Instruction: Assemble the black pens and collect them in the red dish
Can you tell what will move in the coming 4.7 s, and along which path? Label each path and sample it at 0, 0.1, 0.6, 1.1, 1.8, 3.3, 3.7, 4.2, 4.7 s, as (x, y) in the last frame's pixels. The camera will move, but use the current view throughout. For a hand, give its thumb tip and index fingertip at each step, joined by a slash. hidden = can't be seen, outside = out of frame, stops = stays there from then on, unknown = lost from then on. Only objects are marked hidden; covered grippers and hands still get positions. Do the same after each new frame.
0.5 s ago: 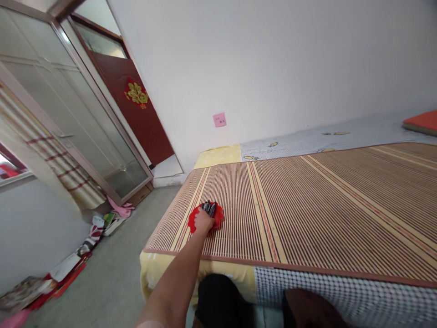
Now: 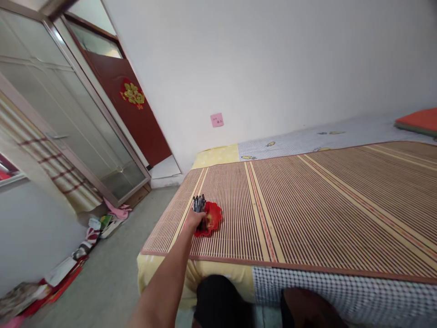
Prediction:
bundle of black pens: (197, 209) (194, 209) (192, 247) (184, 254) (231, 221) (236, 221) (234, 219) (232, 209) (199, 208)
single black pen: hidden hidden (201, 216) (201, 213) (241, 220) (250, 218) (247, 212) (247, 203) (208, 194)

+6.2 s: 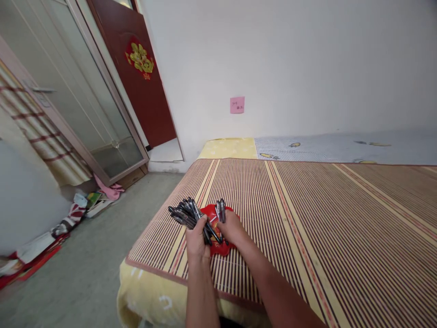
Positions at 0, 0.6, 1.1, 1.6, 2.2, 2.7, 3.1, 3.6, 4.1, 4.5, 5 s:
bundle of black pens: (195, 220) (215, 219) (218, 220) (218, 220) (217, 219) (205, 221) (208, 221) (217, 221) (219, 220) (219, 221) (215, 219)
left hand: (207, 215)/(202, 215) (230, 220)/(225, 217) (226, 218)/(223, 216) (224, 218)/(221, 212) (222, 218)/(220, 212) (212, 215)/(208, 217) (215, 216)/(214, 219) (226, 220)/(226, 222) (225, 218)/(225, 213) (225, 218)/(225, 212) (220, 218)/(218, 214)
right hand: (218, 224)/(219, 222) (215, 214)/(213, 214) (222, 210)/(221, 209) (223, 210)/(224, 207) (222, 211)/(223, 207) (220, 211)/(221, 208) unknown

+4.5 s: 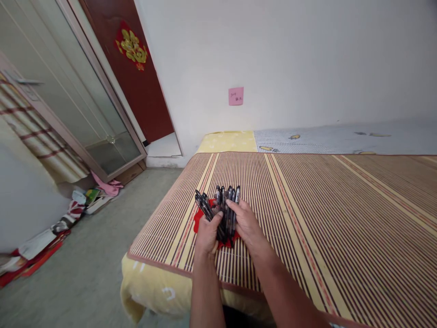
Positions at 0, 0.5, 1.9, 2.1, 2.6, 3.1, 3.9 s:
left hand: (225, 211)/(225, 205) (220, 211)/(218, 207) (234, 222)/(230, 225) (233, 219)/(231, 216) (232, 216)/(232, 213) (216, 210)/(214, 209) (216, 212)/(211, 210)
right hand: (225, 200)/(224, 197) (221, 195)/(222, 193) (217, 212)/(218, 206) (219, 209)/(220, 204) (220, 208)/(221, 203) (234, 200)/(234, 194) (227, 228)/(226, 221)

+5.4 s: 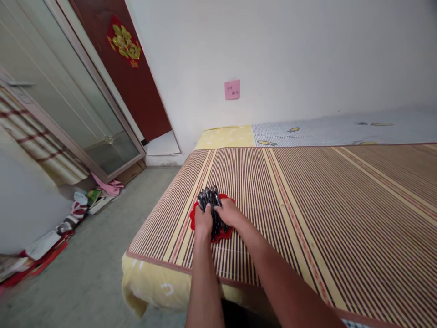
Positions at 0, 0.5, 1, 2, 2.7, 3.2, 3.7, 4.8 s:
right hand: (216, 206)/(216, 210) (221, 198)/(220, 200) unknown

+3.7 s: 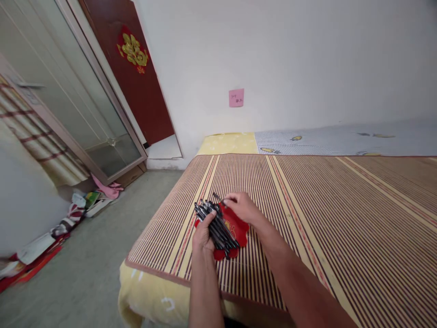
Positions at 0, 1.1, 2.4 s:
bundle of black pens: (216, 226) (217, 213) (216, 216)
left hand: (215, 212)/(216, 212) (226, 215)/(213, 202) (225, 211)/(220, 207)
right hand: (224, 202)/(219, 204) (220, 231)/(214, 213) (220, 224)/(218, 215)

